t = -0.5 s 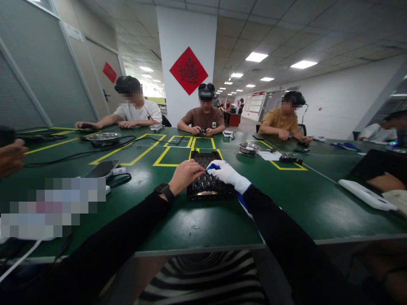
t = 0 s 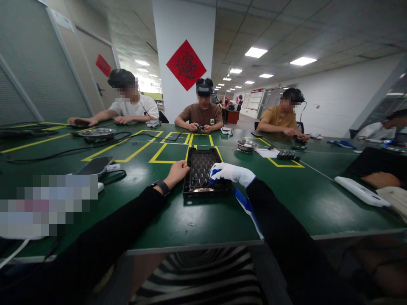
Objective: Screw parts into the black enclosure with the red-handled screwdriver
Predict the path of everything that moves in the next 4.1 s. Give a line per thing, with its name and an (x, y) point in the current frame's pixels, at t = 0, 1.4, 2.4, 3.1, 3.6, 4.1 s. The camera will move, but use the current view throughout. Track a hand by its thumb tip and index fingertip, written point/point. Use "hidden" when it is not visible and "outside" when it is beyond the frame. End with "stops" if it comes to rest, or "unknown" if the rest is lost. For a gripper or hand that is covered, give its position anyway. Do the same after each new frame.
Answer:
right hand: (213, 180)/(212, 180) (213, 184)/(207, 180) (210, 184)/(206, 181) (209, 183)/(208, 182) (219, 148)/(213, 147) (227, 172)/(231, 168)

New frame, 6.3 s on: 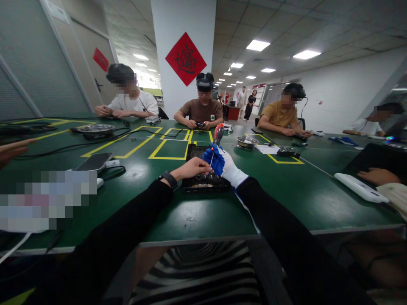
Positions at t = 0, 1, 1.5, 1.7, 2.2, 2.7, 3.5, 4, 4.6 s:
red-handled screwdriver: (216, 142) (216, 144) (217, 142) (215, 142) (219, 144) (220, 145) (229, 147) (230, 147) hidden
left hand: (212, 170)/(212, 174) (212, 170)/(212, 175) (212, 169)/(212, 175) (212, 170)/(212, 175) (212, 170)/(212, 175) (213, 171)/(212, 175) (213, 171)/(212, 172) (212, 173)/(216, 170) (210, 171)/(207, 162)
right hand: (215, 146)/(213, 146) (217, 145)/(210, 144) (219, 143)/(211, 145) (218, 144)/(209, 144) (214, 146)/(214, 147) (222, 143)/(210, 144) (235, 140)/(225, 138) (228, 149)/(230, 156) (209, 162)/(214, 167)

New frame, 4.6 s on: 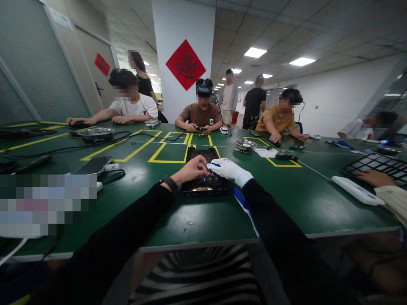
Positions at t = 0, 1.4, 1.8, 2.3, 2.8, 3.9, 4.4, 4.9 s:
left hand: (210, 174)/(207, 166) (207, 174)/(205, 168) (202, 168)/(206, 165) (203, 168)/(207, 166) stops
right hand: (209, 166)/(213, 170) (209, 170)/(213, 173) (208, 182)/(212, 182) (209, 182)/(212, 183) (208, 182)/(211, 183) (207, 183)/(211, 183) (206, 182)/(211, 182) (212, 154)/(211, 165)

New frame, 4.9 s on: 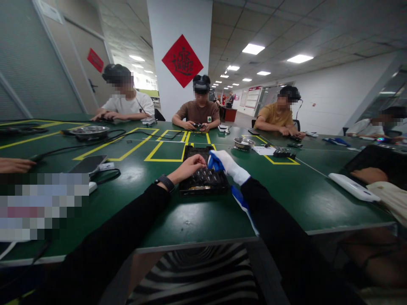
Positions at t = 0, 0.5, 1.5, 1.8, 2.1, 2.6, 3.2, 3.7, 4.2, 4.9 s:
red-handled screwdriver: (222, 162) (223, 163) (218, 140) (216, 139) (213, 139) (215, 140) stops
left hand: (204, 166)/(205, 165) (204, 166)/(205, 166) (208, 169)/(208, 171) (209, 170)/(208, 172) (210, 171)/(209, 173) (210, 171)/(208, 173) (209, 175)/(208, 176) stops
right hand: (209, 152)/(209, 163) (220, 167)/(227, 166) (214, 143)/(210, 143) (218, 142)/(209, 144) (215, 142)/(209, 144) (216, 142)/(209, 145) (216, 145)/(208, 148) (217, 146)/(206, 148) (212, 148)/(211, 149) (214, 146)/(210, 150)

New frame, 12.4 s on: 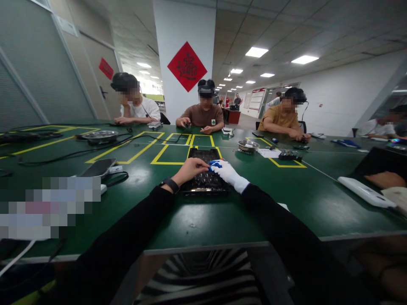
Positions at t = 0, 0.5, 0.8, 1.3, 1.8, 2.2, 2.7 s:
left hand: (208, 170)/(209, 169) (207, 169)/(206, 171) (208, 170)/(207, 171) (208, 171)/(208, 170) (208, 171)/(208, 171) (196, 158)/(196, 158) (191, 165)/(189, 165)
right hand: (212, 168)/(210, 165) (210, 169)/(212, 168) (211, 169)/(211, 169) (211, 169)/(211, 173) (210, 171)/(211, 174) (223, 162)/(227, 159) (223, 169)/(230, 166)

